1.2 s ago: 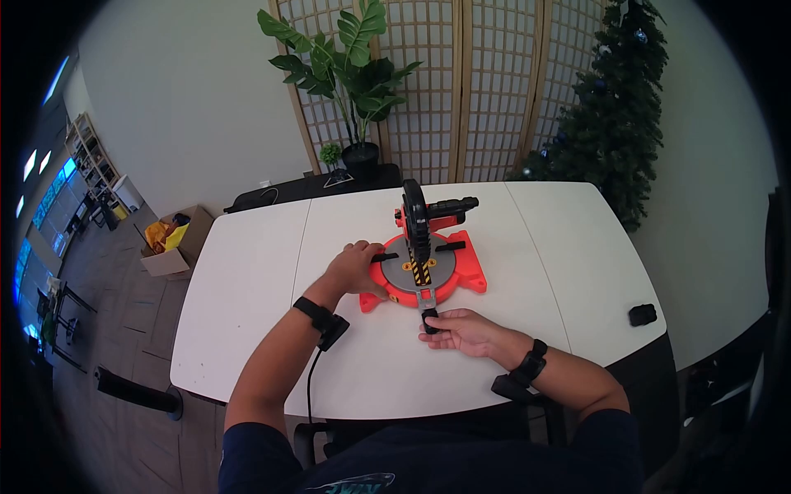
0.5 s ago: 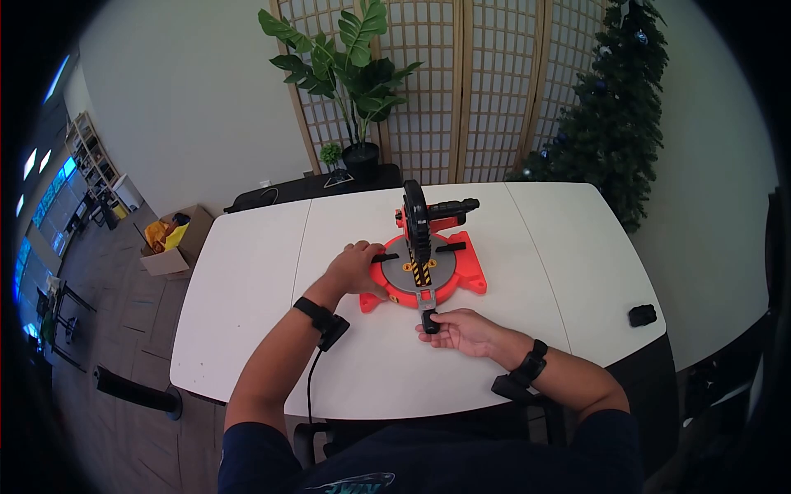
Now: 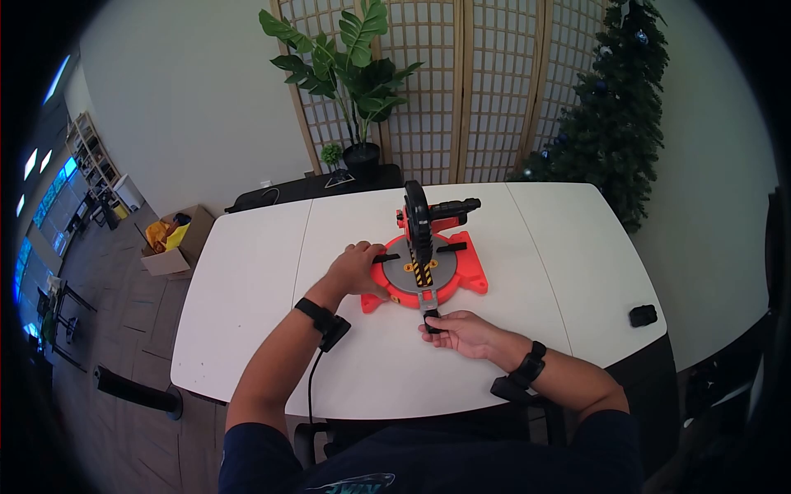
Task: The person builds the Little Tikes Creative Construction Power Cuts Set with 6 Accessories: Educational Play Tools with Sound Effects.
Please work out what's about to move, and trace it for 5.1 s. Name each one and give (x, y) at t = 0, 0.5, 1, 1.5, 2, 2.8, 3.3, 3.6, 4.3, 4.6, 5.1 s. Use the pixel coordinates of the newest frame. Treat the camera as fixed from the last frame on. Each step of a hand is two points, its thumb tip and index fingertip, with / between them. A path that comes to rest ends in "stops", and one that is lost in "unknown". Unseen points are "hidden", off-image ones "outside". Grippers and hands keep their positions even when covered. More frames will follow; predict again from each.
left hand: (384, 297)/(381, 248) (384, 297)/(381, 248) (385, 297)/(382, 248) (389, 299)/(380, 250) (389, 300)/(381, 251) (394, 304)/(378, 255) (393, 305)/(378, 255) (393, 305)/(377, 256) (389, 309)/(379, 256) (385, 310)/(379, 257) (382, 314)/(379, 258)
right hand: (429, 314)/(424, 322) (432, 313)/(425, 320) (431, 313)/(427, 320) (439, 308)/(432, 318) (441, 308)/(432, 320) (445, 308)/(437, 319) (443, 311)/(440, 321) (444, 309)/(438, 321) (460, 310)/(468, 279) (471, 293)/(460, 241) (471, 296)/(453, 241)

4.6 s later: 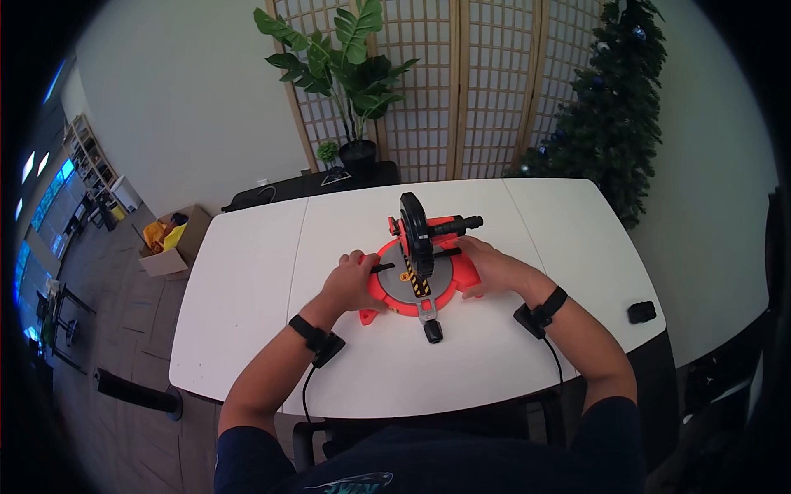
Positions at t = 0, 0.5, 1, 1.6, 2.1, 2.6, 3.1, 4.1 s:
left hand: (381, 309)/(375, 255) (378, 312)/(375, 257) (378, 312)/(377, 256) (381, 324)/(379, 263) (344, 312)/(335, 276) (260, 314)/(252, 294) (222, 316)/(214, 301) (202, 328)/(195, 319)
right hand: (467, 291)/(456, 239) (468, 294)/(449, 239) (465, 294)/(454, 241) (467, 308)/(461, 257) (507, 282)/(502, 256) (595, 269)/(596, 258) (638, 296)/(639, 281) (634, 314)/(643, 286)

